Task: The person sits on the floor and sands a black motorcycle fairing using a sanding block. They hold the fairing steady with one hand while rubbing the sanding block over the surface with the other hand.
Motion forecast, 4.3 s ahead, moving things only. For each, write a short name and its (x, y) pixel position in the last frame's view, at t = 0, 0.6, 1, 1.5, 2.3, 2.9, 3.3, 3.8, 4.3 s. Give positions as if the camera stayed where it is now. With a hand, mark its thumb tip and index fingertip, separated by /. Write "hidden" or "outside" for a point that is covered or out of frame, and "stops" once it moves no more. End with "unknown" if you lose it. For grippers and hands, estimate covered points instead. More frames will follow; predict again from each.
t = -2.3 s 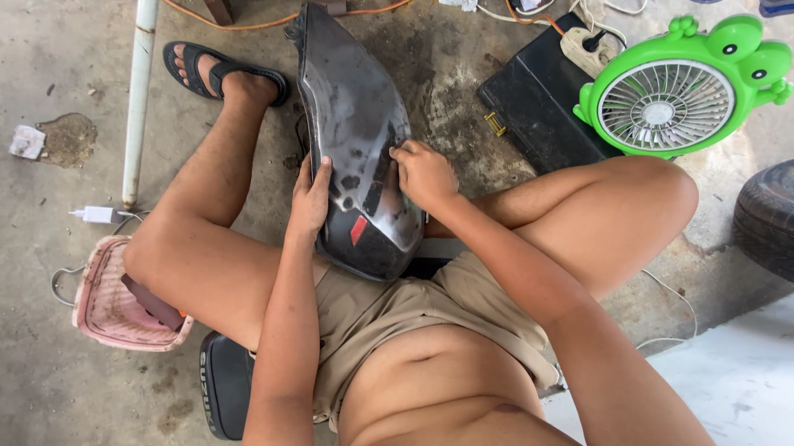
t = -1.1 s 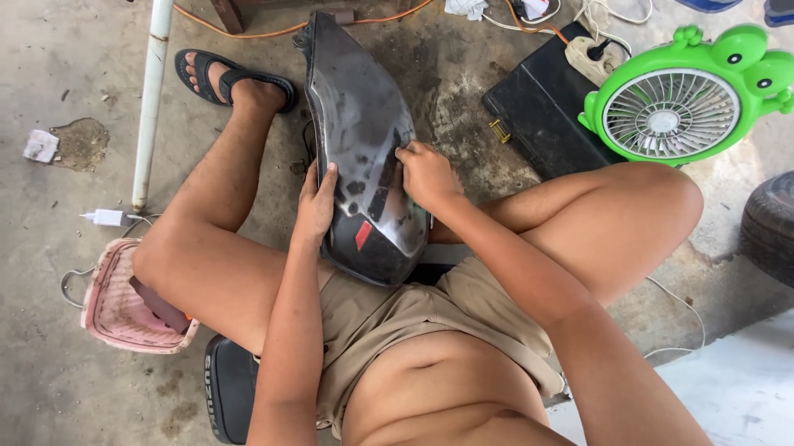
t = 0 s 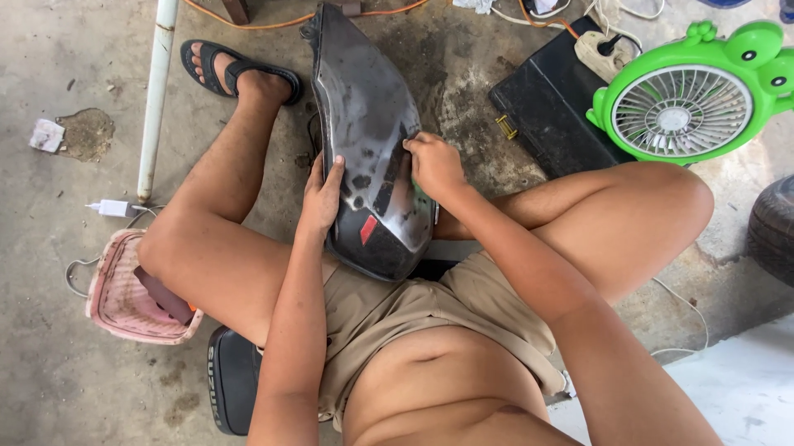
right hand: (411, 152)/(404, 149) (415, 155)/(404, 151) (414, 153)/(404, 147) (419, 147)/(418, 142) (401, 143)/(429, 142) (401, 149)/(427, 155) stops

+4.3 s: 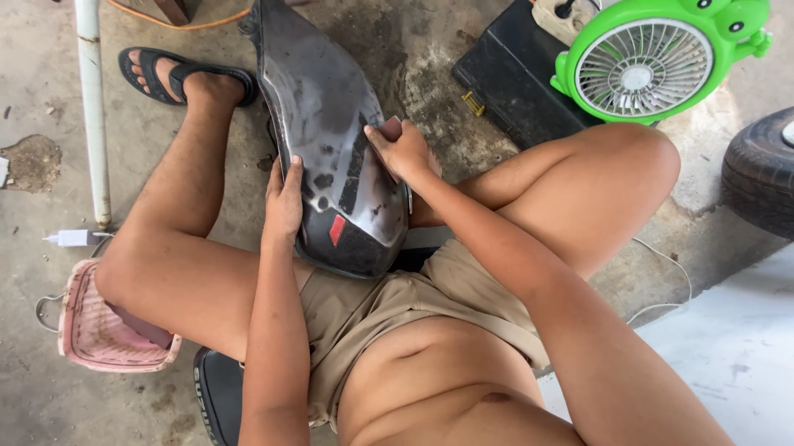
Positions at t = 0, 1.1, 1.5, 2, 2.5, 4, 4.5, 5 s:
black and grey motorcycle fairing: (331, 139) (332, 135) (324, 137) (319, 137) (321, 132) (318, 130) stops
reddish-brown sanding block: (390, 130) (340, 173) (343, 106) (340, 110) (339, 118) (312, 197) (318, 178) (338, 173)
left hand: (302, 147)/(284, 152) (294, 149)/(290, 153) (279, 153)/(277, 154) (270, 154)/(263, 154) (271, 152)/(267, 148) (253, 143)/(272, 135) (248, 145)/(273, 133) (253, 152)/(259, 144)
right hand: (364, 127)/(393, 132) (329, 174)/(335, 144) (334, 93)/(348, 62) (328, 101)/(343, 68) (330, 111)/(336, 75) (306, 181)/(300, 133) (312, 153)/(310, 110) (327, 104)/(340, 77)

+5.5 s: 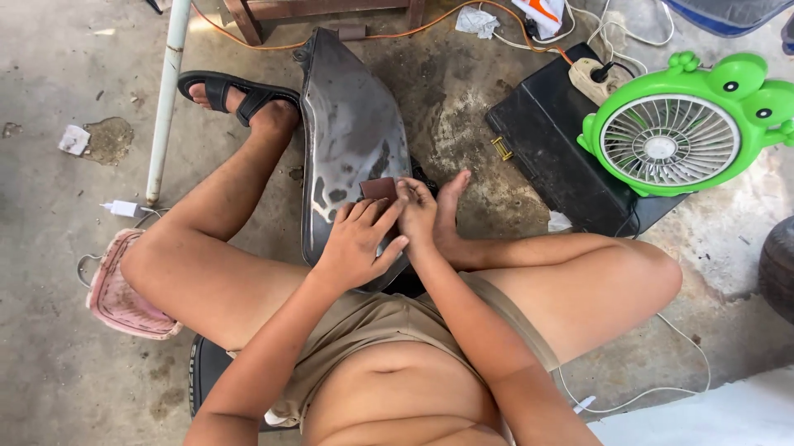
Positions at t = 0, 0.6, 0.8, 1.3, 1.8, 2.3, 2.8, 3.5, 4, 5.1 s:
black and grey motorcycle fairing: (355, 159) (362, 158) (360, 159) (352, 160) (358, 147) (355, 151) (350, 154) (362, 149) (363, 150) (371, 145)
reddish-brown sanding block: (378, 191) (362, 204) (359, 206) (353, 176) (357, 207) (364, 199) (374, 162) (377, 161) (378, 165) (378, 213)
left hand: (407, 239)/(400, 206) (395, 246)/(373, 215) (391, 251)/(371, 219) (391, 216)/(368, 179) (396, 250)/(375, 207) (402, 242)/(382, 200) (413, 196)/(389, 164) (418, 201)/(393, 165) (417, 201)/(393, 167) (418, 250)/(394, 214)
right hand: (408, 186)/(405, 179) (467, 190)/(437, 191) (459, 185)/(439, 188) (413, 195)/(413, 178) (420, 179)/(422, 170) (422, 182)/(421, 174) (421, 186)/(420, 179) (423, 188)/(422, 181) (426, 183)/(425, 176) (431, 186)/(430, 179)

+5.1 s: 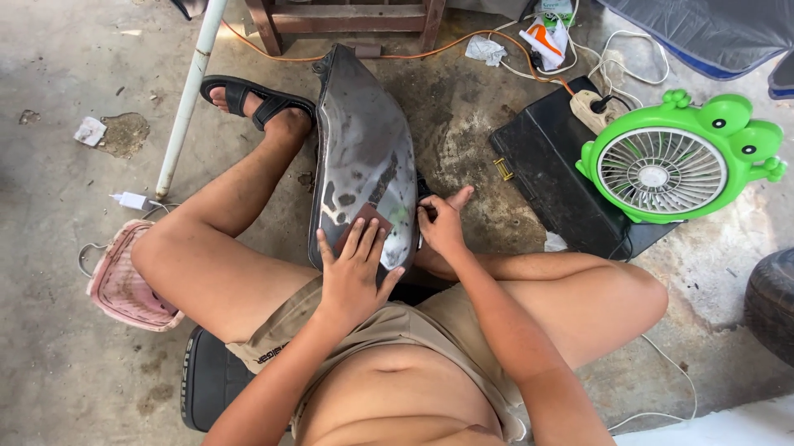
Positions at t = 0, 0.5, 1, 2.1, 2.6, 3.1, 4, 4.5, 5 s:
reddish-brown sanding block: (367, 227) (374, 200) (381, 177) (380, 198) (371, 221) (373, 183) (367, 215) (363, 204) (361, 188)
left hand: (403, 265)/(383, 229) (411, 237)/(389, 204) (420, 212)/(396, 183) (414, 235)/(395, 201) (404, 258)/(387, 223) (408, 219)/(388, 187) (402, 260)/(383, 221) (400, 253)/(380, 208) (397, 234)/(376, 194)

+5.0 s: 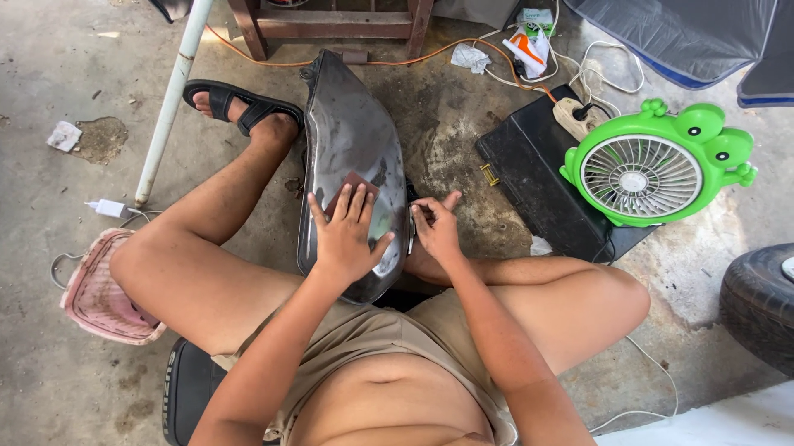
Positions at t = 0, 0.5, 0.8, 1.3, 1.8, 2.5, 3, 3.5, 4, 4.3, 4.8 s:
reddish-brown sanding block: (354, 192) (348, 195) (341, 211) (339, 203) (324, 208) (345, 197) (356, 209) (348, 216) (355, 188) (353, 214) (357, 220)
left hand: (390, 238)/(369, 198) (379, 234)/(360, 196) (377, 250)/(353, 208) (381, 243)/(350, 203) (366, 247)/(336, 207) (384, 238)/(360, 202) (386, 250)/(369, 213) (382, 260)/(363, 218) (394, 230)/(369, 191) (393, 258)/(368, 216) (398, 267)/(372, 223)

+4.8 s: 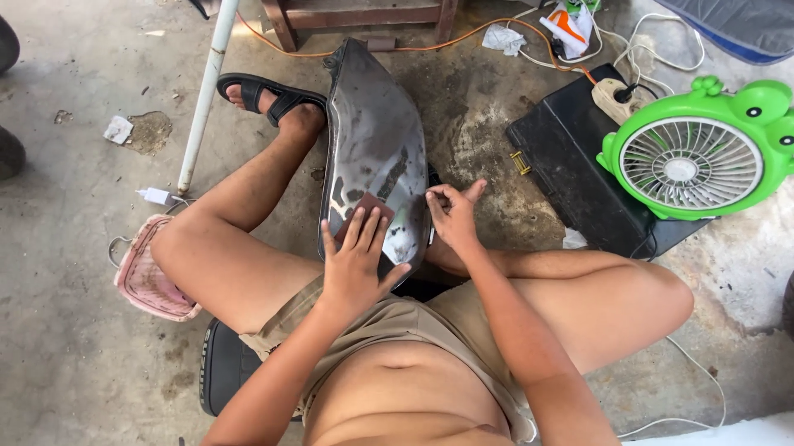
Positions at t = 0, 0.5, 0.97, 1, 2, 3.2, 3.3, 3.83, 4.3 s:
reddish-brown sanding block: (370, 214) (373, 187) (373, 179) (374, 177) (372, 196) (375, 181) (375, 178) (377, 179) (371, 201)
left hand: (411, 262)/(385, 217) (415, 231)/(389, 192) (415, 214)/(386, 182) (416, 213)/(387, 180) (412, 232)/(387, 198) (415, 219)/(391, 186) (416, 217)/(391, 184) (417, 216)/(393, 184) (411, 240)/(388, 204)

